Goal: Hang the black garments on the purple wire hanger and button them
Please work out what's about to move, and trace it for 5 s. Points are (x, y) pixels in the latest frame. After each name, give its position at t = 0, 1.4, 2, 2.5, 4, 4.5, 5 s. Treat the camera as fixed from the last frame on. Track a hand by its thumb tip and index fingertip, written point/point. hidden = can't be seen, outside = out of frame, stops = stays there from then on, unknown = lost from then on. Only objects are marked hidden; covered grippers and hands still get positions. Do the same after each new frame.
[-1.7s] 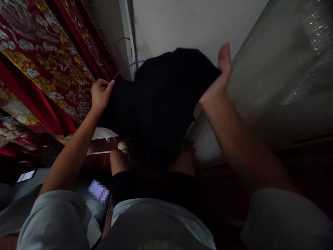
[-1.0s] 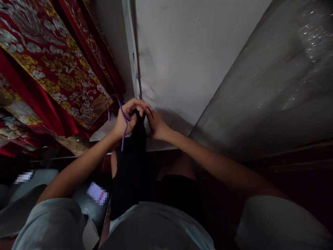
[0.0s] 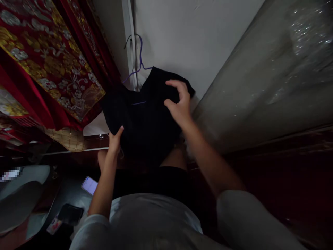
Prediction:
black garment: (146, 118) (150, 110) (145, 111) (145, 111) (142, 113) (143, 140) (146, 140)
left hand: (123, 126)/(120, 124) (151, 145)/(153, 146) (145, 148)/(147, 148) (147, 148)/(151, 148) unknown
right hand: (160, 102)/(163, 88) (152, 141)/(153, 142) (149, 140)/(148, 140) (158, 81)/(153, 83) (145, 118)/(150, 121) (147, 130)/(148, 131) (140, 126)/(137, 127)

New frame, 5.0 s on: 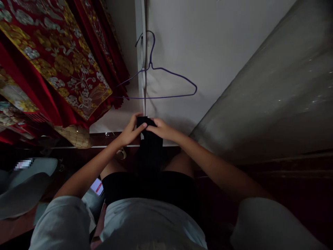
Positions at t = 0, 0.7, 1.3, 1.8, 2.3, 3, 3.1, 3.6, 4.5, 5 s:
black garment: (150, 142) (152, 130) (152, 125) (174, 112) (155, 121) (140, 139) (127, 153) (140, 133) (149, 117) (151, 111)
purple wire hanger: (152, 78) (152, 78) (156, 71) (151, 62) (150, 69) (122, 84) (115, 100) (121, 95) (144, 72) (144, 72)
left hand: (146, 125)/(146, 120) (121, 127)/(117, 132) (123, 89)/(129, 84) (123, 87)/(125, 87) (115, 80)/(115, 83) (122, 83)/(135, 93) (122, 104)/(127, 111) (113, 92)/(111, 85) (149, 145)/(149, 145) (156, 147)/(157, 144)
right hand: (146, 127)/(143, 128) (171, 101)/(175, 103) (190, 96)/(194, 83) unknown

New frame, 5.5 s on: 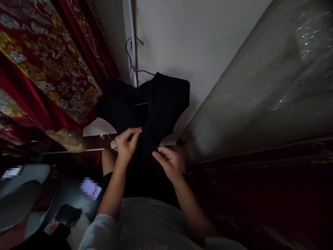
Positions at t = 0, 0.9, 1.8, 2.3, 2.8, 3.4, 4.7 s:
black garment: (146, 115) (141, 117) (146, 116) (149, 115) (143, 127) (134, 137) (140, 130)
left hand: (140, 131)/(142, 131) (143, 95)/(143, 95) (142, 126)/(144, 127) (143, 110)/(148, 98) (138, 104)/(149, 98) (108, 125)/(106, 126) (115, 129)/(111, 131)
right hand: (152, 153)/(155, 158) (146, 93)/(144, 90) (162, 66)/(157, 75) unknown

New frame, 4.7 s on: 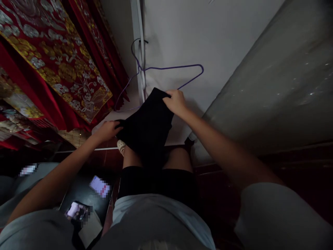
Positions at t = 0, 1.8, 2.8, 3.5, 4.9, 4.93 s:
black garment: (148, 128) (150, 115) (131, 159) (148, 118) (155, 110) (156, 109)
purple wire hanger: (148, 78) (137, 68) (148, 113) (153, 71) stops
left hand: (123, 128)/(120, 130) (122, 79)/(121, 82) (165, 118)/(160, 116) (146, 115)/(147, 102) (157, 144)/(159, 140) (157, 144)/(159, 141)
right hand: (162, 99)/(163, 101) (192, 82)/(171, 96) (148, 123)/(150, 101) (165, 98)/(172, 66) (157, 148)/(159, 146) (157, 149)/(160, 147)

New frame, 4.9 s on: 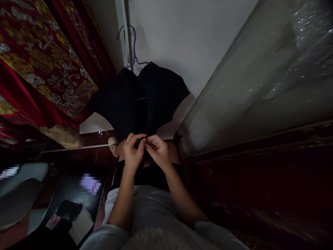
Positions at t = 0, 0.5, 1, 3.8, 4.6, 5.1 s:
black garment: (142, 104) (144, 104) (144, 109) (142, 116) (129, 119) (127, 149)
left hand: (144, 138)/(145, 135) (150, 137)/(151, 137) (137, 75)/(136, 76) (119, 84)/(121, 81) (105, 92)/(102, 86) (135, 134)/(133, 121)
right hand: (144, 143)/(146, 141) (149, 145)/(151, 145) (149, 147)/(153, 147) (175, 102)/(180, 108) (141, 121)/(142, 120) (132, 119)/(124, 129)

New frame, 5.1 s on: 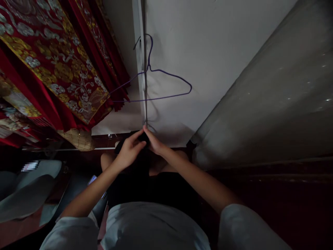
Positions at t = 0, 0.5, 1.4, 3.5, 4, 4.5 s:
black garment: (136, 156) (161, 156) (149, 131) (168, 113) (147, 126) (130, 146)
purple wire hanger: (150, 83) (150, 83) (150, 83) (149, 66) (130, 88) (108, 113)
left hand: (145, 142)/(144, 128) (149, 142)/(148, 153) (111, 110)/(114, 106) (128, 70)/(133, 79) (103, 64)/(128, 72) (111, 110)/(109, 124)
right hand: (143, 126)/(135, 136) (160, 141)/(157, 139) (176, 102)/(174, 104) (229, 67)/(213, 71) (158, 138)/(148, 115) (167, 114)/(165, 115)

